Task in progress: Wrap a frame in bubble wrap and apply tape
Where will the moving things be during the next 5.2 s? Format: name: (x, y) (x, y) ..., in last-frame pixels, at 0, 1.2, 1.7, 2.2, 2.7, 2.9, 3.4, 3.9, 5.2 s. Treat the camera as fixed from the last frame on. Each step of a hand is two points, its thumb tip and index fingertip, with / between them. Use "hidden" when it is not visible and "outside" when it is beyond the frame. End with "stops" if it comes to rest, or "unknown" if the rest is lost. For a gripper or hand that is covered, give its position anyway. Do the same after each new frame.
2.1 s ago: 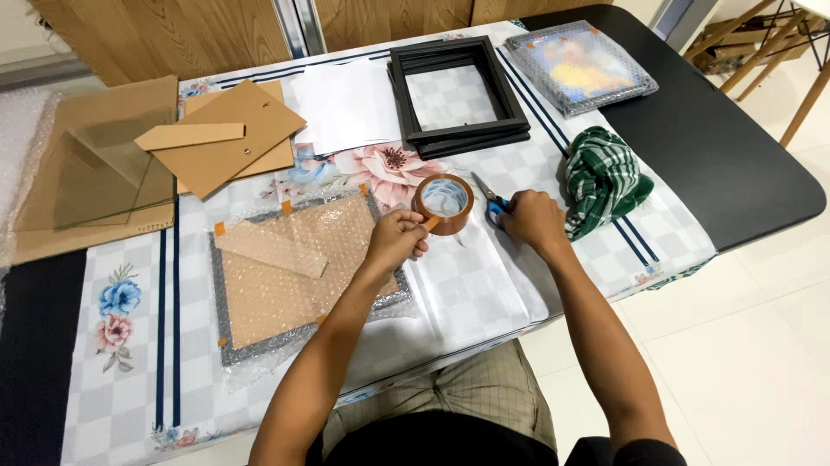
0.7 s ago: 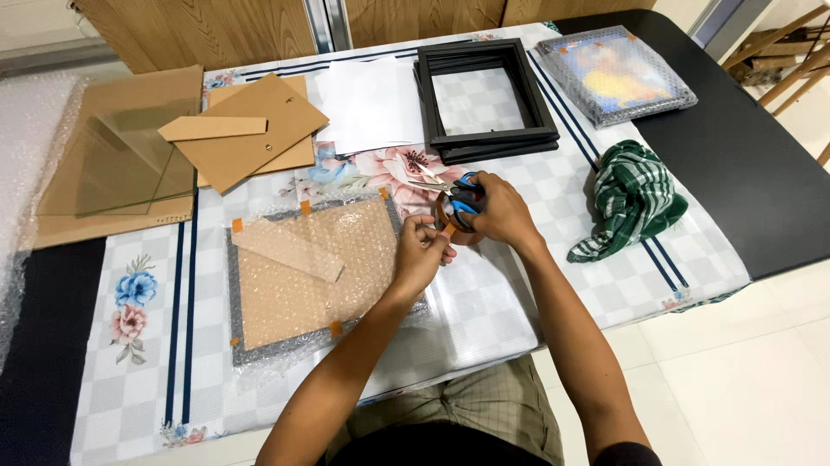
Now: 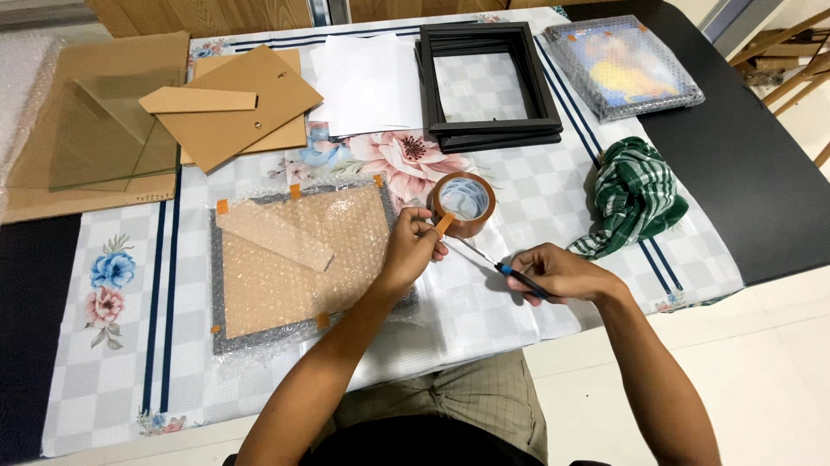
blue-handled scissors: (499, 267) (483, 249) (482, 250) (483, 251) (514, 242) (525, 224) (522, 224) (530, 232) (530, 232)
small piece of brown tape: hidden hidden hidden hidden (436, 229) (447, 224) (444, 224) (407, 252) (405, 270)
left hand: (434, 234)/(427, 216) (429, 234)/(427, 218) (428, 236)/(427, 217) (430, 236)/(428, 217) (429, 237)/(428, 211) (440, 237)/(439, 211) (436, 235)/(433, 210) (398, 265)/(390, 237) (391, 302)/(393, 300)
right hand: (503, 283)/(510, 290) (483, 263)/(494, 271) (481, 262)/(490, 270) (483, 266)/(490, 271) (515, 250)/(507, 255) (528, 238)/(539, 225) (521, 234)/(538, 231) (411, 250)/(411, 243) (412, 298)/(409, 268)

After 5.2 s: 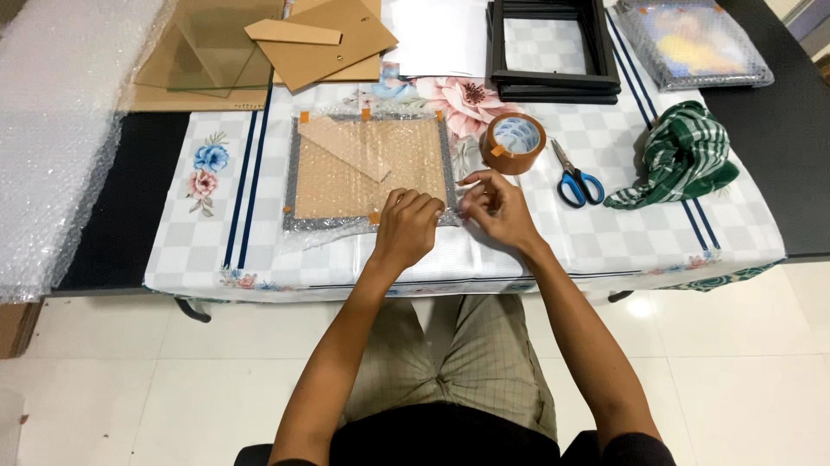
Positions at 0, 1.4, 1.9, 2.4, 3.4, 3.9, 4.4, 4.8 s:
small piece of brown tape: (458, 185) (452, 207) stops
small piece of brown tape: (498, 151) (498, 151) (498, 151) (498, 151) (500, 153) (496, 148) (392, 144) (312, 169)
left hand: (441, 210)/(442, 210) (441, 207)/(436, 211) (445, 208)/(440, 199) (445, 208)/(448, 208) (492, 155)/(494, 158) (493, 145)/(496, 151) (382, 143)/(388, 148) (284, 209)/(278, 196)
right hand: (462, 206)/(462, 179) (452, 207)/(455, 200) (453, 204)/(460, 186) (458, 226)/(452, 213) (520, 164)/(516, 150) (510, 149)/(513, 131) (395, 141)/(391, 137) (310, 169)/(301, 163)

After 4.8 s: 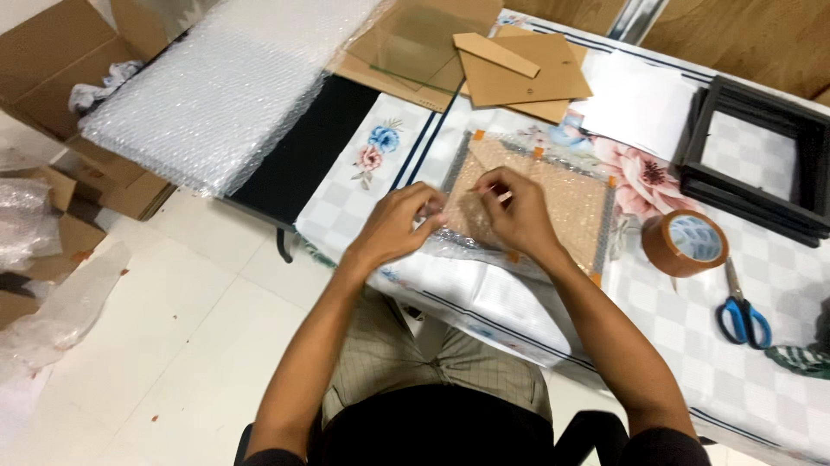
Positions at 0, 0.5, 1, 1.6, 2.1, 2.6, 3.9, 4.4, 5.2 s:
bubble-wrapped picture frame: (529, 207) (526, 209) (526, 207) (527, 207) (528, 208) (528, 208) (518, 215) (542, 173) (531, 207)
small piece of brown tape: (595, 278) (595, 278) (595, 278) (595, 278) (595, 278) (595, 278) (595, 278) (613, 258) hidden
small piece of brown tape: (477, 189) (438, 229) (437, 225) (442, 217) (438, 222) (440, 224) (436, 227) (459, 200) hidden
left hand: (446, 219)/(445, 204) (428, 259)/(426, 238) (434, 231)/(431, 229) (433, 223)/(439, 210) (430, 221)/(434, 217) (429, 217)/(434, 217) (463, 174)/(449, 174) (473, 133)/(474, 123) (459, 163)/(471, 164)
right hand: (482, 191)/(477, 183) (444, 245)/(444, 224) (438, 241)/(444, 217) (450, 217)/(451, 209) (439, 226)/(444, 224) (438, 227)/(443, 212) (602, 232)/(613, 228) (628, 210)/(652, 200) (629, 228)/(628, 232)

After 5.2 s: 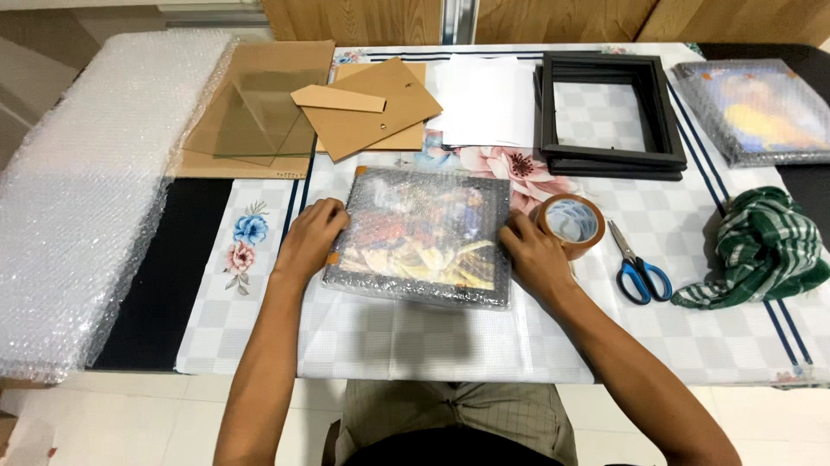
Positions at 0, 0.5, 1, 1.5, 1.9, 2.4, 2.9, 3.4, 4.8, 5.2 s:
bubble-wrapped picture frame: (423, 237) (431, 238) (427, 240) (427, 238) (420, 237) (405, 240) (414, 250) (410, 252) (439, 183) (444, 177)
left hand: (332, 227)/(341, 226) (419, 205)/(414, 180) (417, 213)/(402, 182) (403, 208)/(402, 182) (360, 197)/(343, 197) (346, 198)/(328, 170) (347, 185)/(346, 174) (341, 221)/(330, 211) (359, 194)/(355, 178) (363, 187)/(358, 173)
right hand: (506, 237)/(506, 241) (433, 240)/(450, 193) (443, 238)/(468, 192) (440, 227)/(462, 189) (471, 215)/(496, 175) (475, 215)/(491, 201) (459, 225)/(477, 212) (457, 213)/(457, 194) (511, 211)/(537, 173) (512, 204)/(541, 163)

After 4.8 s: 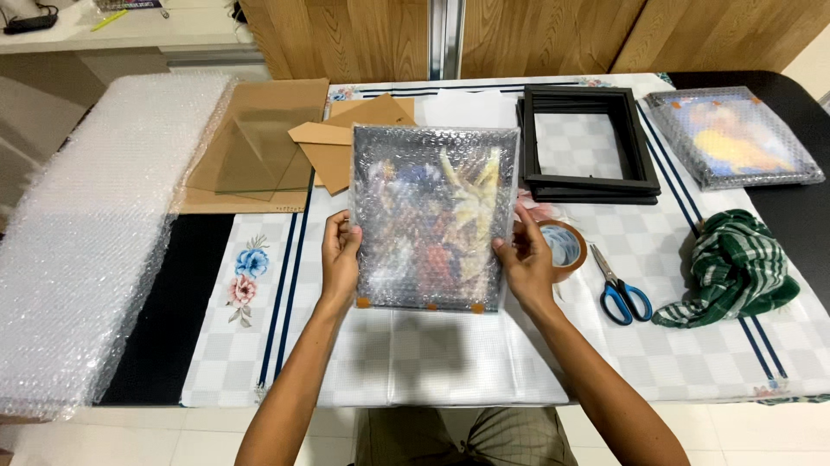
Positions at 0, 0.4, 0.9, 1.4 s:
bubble-wrapped picture frame: (431, 217) (435, 213) (432, 215) (457, 235)
left hand: (355, 230)/(352, 214) (359, 224)/(354, 211) (350, 223)/(352, 213) (399, 230)/(382, 200)
right hand: (498, 241)/(521, 206) (499, 235)/(525, 197) (498, 243)/(528, 201) (510, 262)/(555, 208)

